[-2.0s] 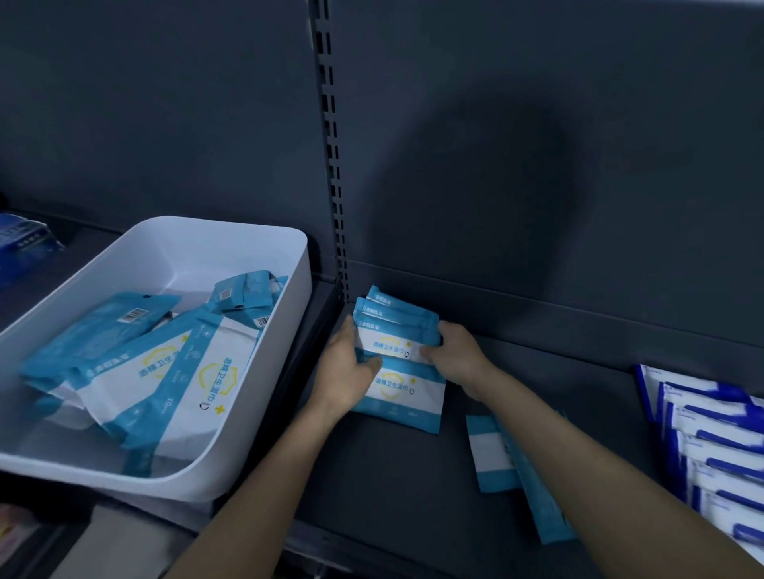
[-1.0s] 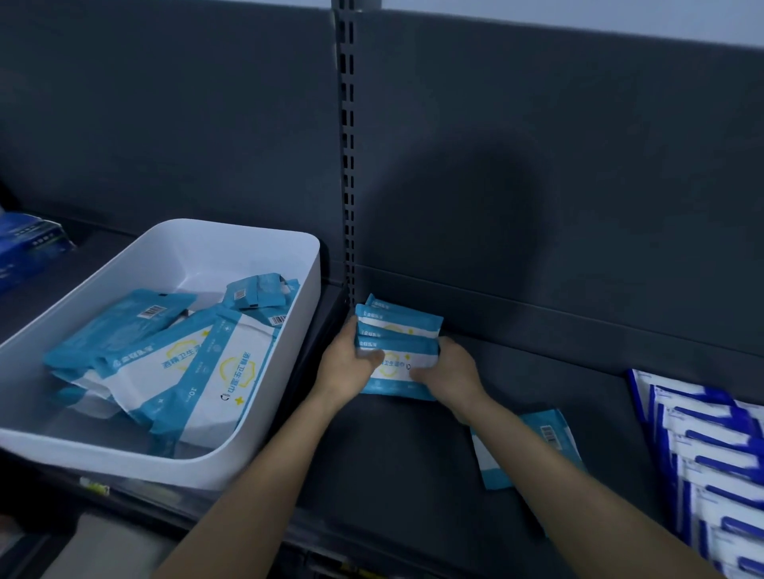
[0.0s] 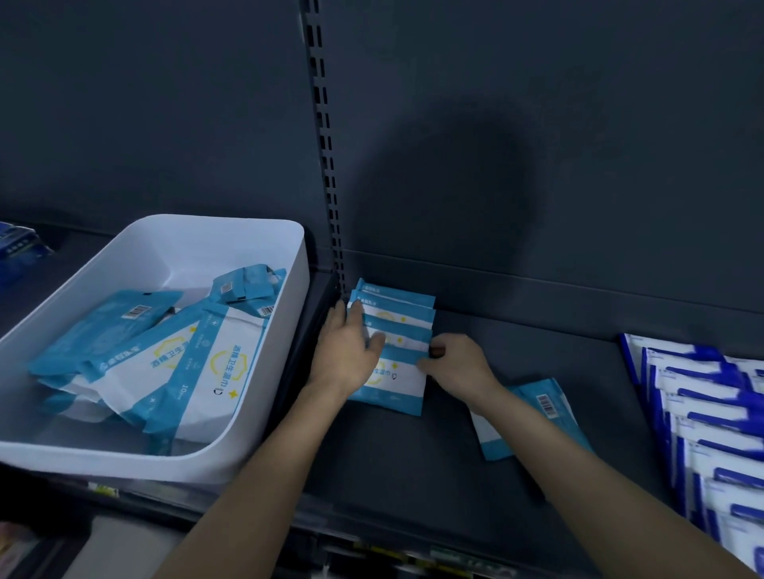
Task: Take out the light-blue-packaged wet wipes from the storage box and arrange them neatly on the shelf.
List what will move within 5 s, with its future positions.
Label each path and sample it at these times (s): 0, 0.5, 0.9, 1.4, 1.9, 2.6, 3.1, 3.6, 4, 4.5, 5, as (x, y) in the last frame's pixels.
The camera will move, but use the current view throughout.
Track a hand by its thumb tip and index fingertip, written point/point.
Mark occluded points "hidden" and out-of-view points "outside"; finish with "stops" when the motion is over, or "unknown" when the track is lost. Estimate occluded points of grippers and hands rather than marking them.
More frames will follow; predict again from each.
stack of light-blue wet wipe packs: (393, 346) (381, 335) stops
light-blue wet wipe pack: (489, 432) (489, 432) (503, 424) (501, 389) (488, 358) (408, 385) (375, 407) (374, 390) stops
light-blue wet wipe pack: (552, 418) (568, 454) (592, 438) (636, 397) (574, 377) (489, 363) (433, 386) (381, 405) (374, 437) (383, 430) (368, 433)
left hand: (382, 329)/(355, 295) (487, 398)/(486, 367) (495, 405)/(488, 397) (473, 363)/(473, 361) (488, 389)/(493, 356) (382, 365)/(383, 368) (352, 393)/(315, 358) (357, 401)/(356, 397) (359, 408)/(334, 368) (370, 422)/(346, 365) (290, 342)/(289, 304)
right hand: (419, 360)/(416, 351) (523, 423)/(549, 374) (561, 406)/(588, 387) (580, 382)/(576, 380) (528, 370)/(521, 363) (470, 349)/(467, 338) (436, 375)/(442, 349) (412, 402)/(410, 416) (401, 450)/(422, 458) (395, 449)/(407, 405) (331, 353)/(332, 316)

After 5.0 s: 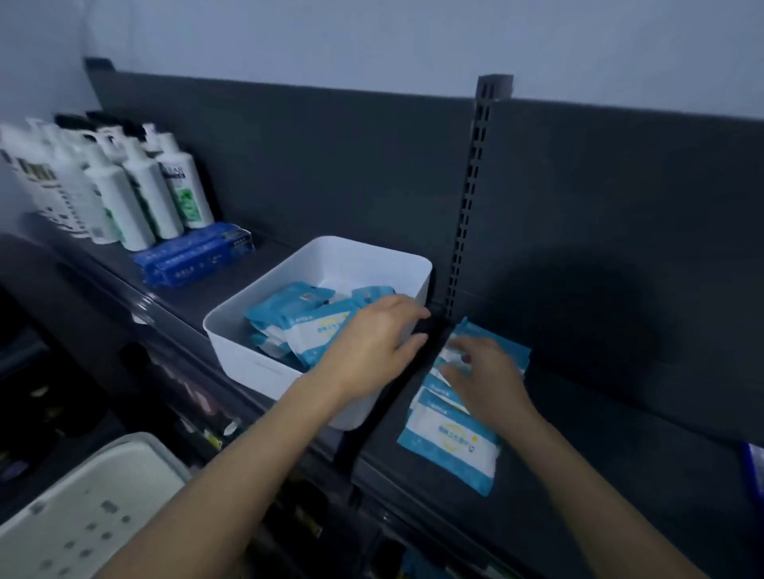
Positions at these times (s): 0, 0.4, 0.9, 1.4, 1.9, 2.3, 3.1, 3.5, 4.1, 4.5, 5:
bunch of light-blue wet wipe packs: (296, 314) (286, 306) (295, 275) (310, 314) (315, 320) (303, 304) (333, 251) (473, 286) (579, 441) (592, 445) (596, 473)
small bunch of light-blue wet wipe packs: (372, 295) (372, 295) (368, 306) (362, 304) (356, 301) (361, 286) (414, 250) (579, 306) (750, 505) outside outside
left hand: (420, 335)/(423, 310) (369, 340)/(334, 320) (292, 272)/(271, 253) (299, 303)/(286, 293) (317, 318)/(286, 288) (303, 307)/(274, 270) (337, 255)/(304, 225) (486, 288)/(453, 254) (600, 442)/(581, 410) (608, 425)/(602, 413) (594, 416)/(578, 409)
right hand: (441, 359)/(445, 333) (388, 302)/(383, 292) (365, 308)/(365, 294) (355, 332)/(362, 306) (369, 313)/(364, 308) (385, 279)/(377, 281) (424, 247)/(424, 236) (571, 293)/(576, 283) (685, 464)/(682, 459) (680, 467)/(694, 459) (626, 458)/(663, 501)

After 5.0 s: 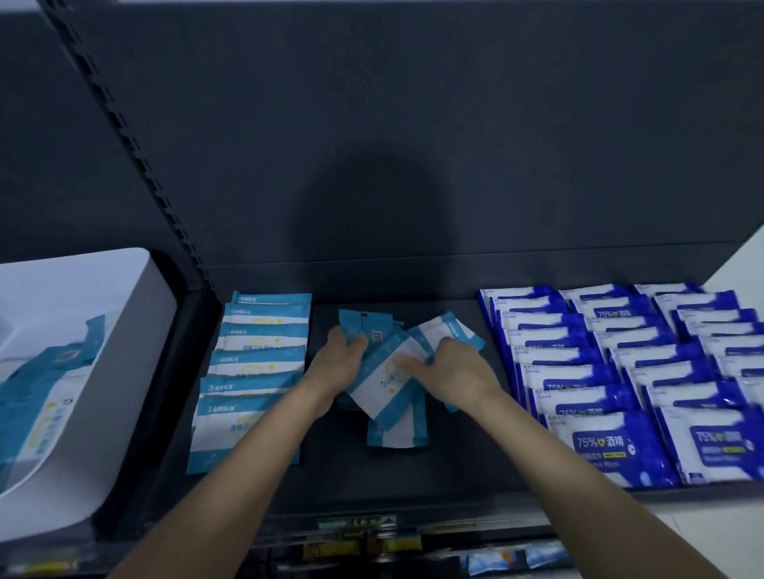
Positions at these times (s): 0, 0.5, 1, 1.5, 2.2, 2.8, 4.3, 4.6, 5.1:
bunch of light-blue wet wipe packs: (384, 377) (409, 371) (465, 349) (444, 340) (400, 332) (376, 346) (389, 318) (436, 295) (396, 336)
left hand: (365, 331)/(357, 330) (366, 339)/(360, 332) (402, 375)/(397, 349) (361, 322)/(367, 320) (361, 342)/(358, 323) (341, 336)/(344, 323) (347, 291)/(347, 313) (384, 364)/(364, 343) (367, 326)/(376, 322)
right hand: (394, 355)/(430, 372) (422, 368)/(428, 358) (469, 337)/(473, 328) (451, 326)/(457, 319) (415, 318)/(416, 305) (394, 339)/(391, 331) (400, 319)/(403, 294) (439, 283)/(437, 284) (409, 324)/(408, 318)

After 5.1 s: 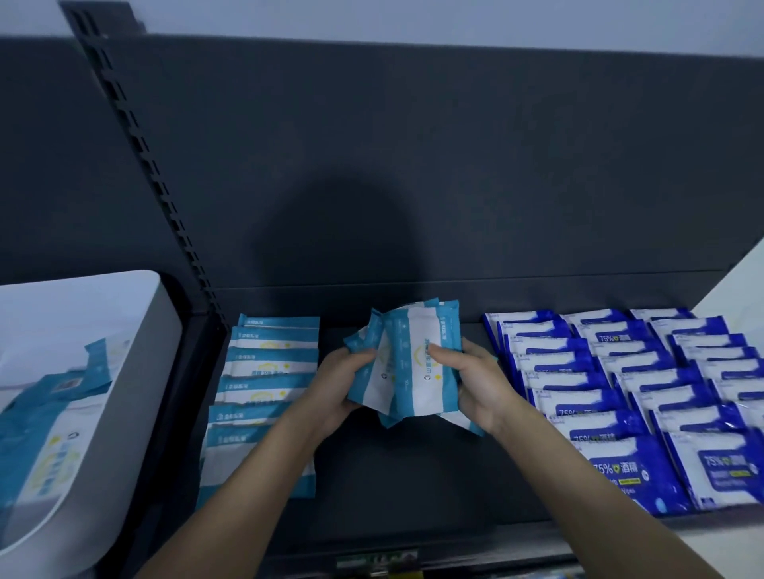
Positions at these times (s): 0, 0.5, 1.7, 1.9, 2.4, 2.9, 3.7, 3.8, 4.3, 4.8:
bunch of light-blue wet wipe packs: (412, 362) (388, 349) (377, 337) (380, 344) (373, 353) (371, 373) (376, 398) (377, 401) (363, 406) (366, 402)
left hand: (383, 352)/(391, 348) (373, 358)/(384, 342) (385, 357)/(353, 307) (379, 360)/(349, 308) (363, 349)/(340, 309) (369, 376)/(343, 324) (357, 383)/(342, 332) (362, 387)/(348, 337) (350, 375)/(352, 338) (367, 397)/(368, 348)
right hand: (426, 350)/(423, 344) (398, 337)/(406, 333) (378, 349)/(413, 298) (385, 335)/(408, 310) (374, 340)/(389, 310) (396, 342)/(389, 340) (405, 381)/(399, 363) (402, 387)/(407, 362) (365, 473)/(387, 412) (379, 427)/(403, 395)

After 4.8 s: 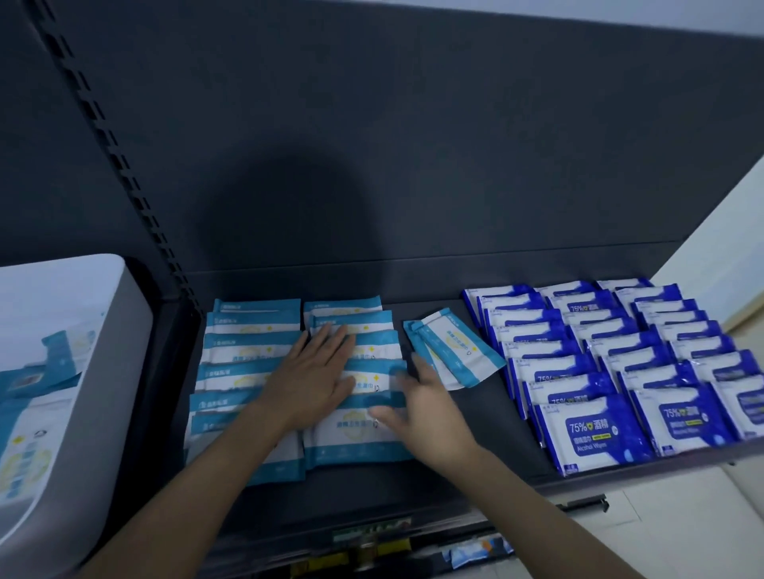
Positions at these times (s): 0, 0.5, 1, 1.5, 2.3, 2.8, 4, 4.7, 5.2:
bunch of light-blue wet wipe packs: (356, 380) (349, 357) stops
small bunch of light-blue wet wipe packs: (454, 349) (436, 351) (444, 354) (428, 360) (363, 443) (352, 442) (385, 454) (370, 456) (360, 446)
left hand: (355, 375)/(352, 327) (406, 348)/(414, 338) (436, 352)/(432, 333) (413, 373)/(400, 350) (242, 444)/(257, 408) (283, 455)/(267, 393) (372, 435)/(343, 364) (375, 435)/(340, 365) (131, 371)/(120, 306)
right hand: (368, 404)/(389, 372) (422, 352)/(456, 351) (449, 372)/(465, 360) (463, 342)/(475, 327) (369, 415)/(339, 410) (327, 457)/(342, 413) (408, 361)/(408, 355) (389, 433)/(382, 373) (199, 356)/(201, 325)

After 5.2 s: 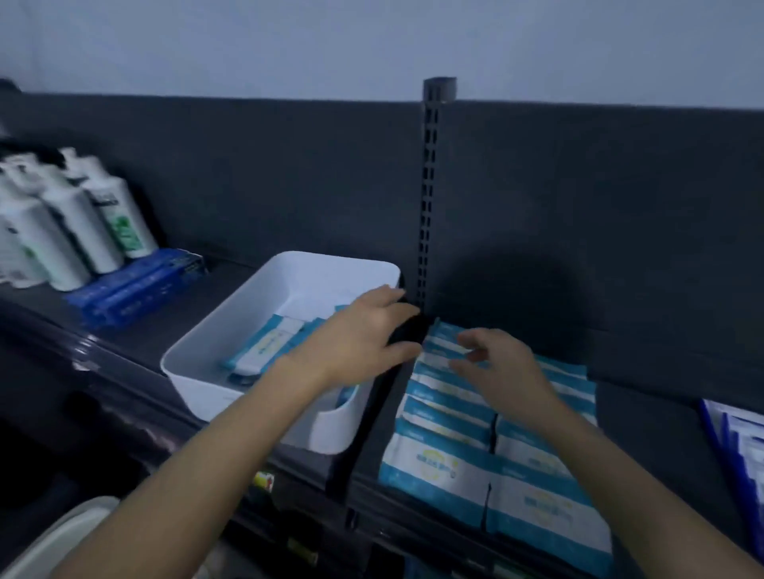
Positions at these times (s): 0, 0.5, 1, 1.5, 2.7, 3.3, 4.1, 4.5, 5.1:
bunch of light-blue wet wipe packs: (330, 373) (333, 376) (329, 375) (264, 319) (256, 257) (619, 327) outside (662, 397) (627, 379)
few light-blue wet wipe packs: (353, 319) (353, 319) (353, 319) (353, 319) (380, 236) (693, 333) outside (734, 389) (701, 379)
left hand: (420, 343)/(419, 300) (350, 356)/(323, 341) (363, 368)/(330, 336) (292, 306)/(289, 289) (283, 233)/(279, 216) (619, 296)/(614, 277) outside (652, 371)/(648, 360) (595, 341)/(596, 345)
right hand: (449, 353)/(451, 331) (373, 324)/(378, 314) (374, 326)/(373, 309) (366, 295)/(372, 273) (389, 242)/(378, 224) (726, 352)/(710, 329) outside outside (735, 401)/(729, 381)

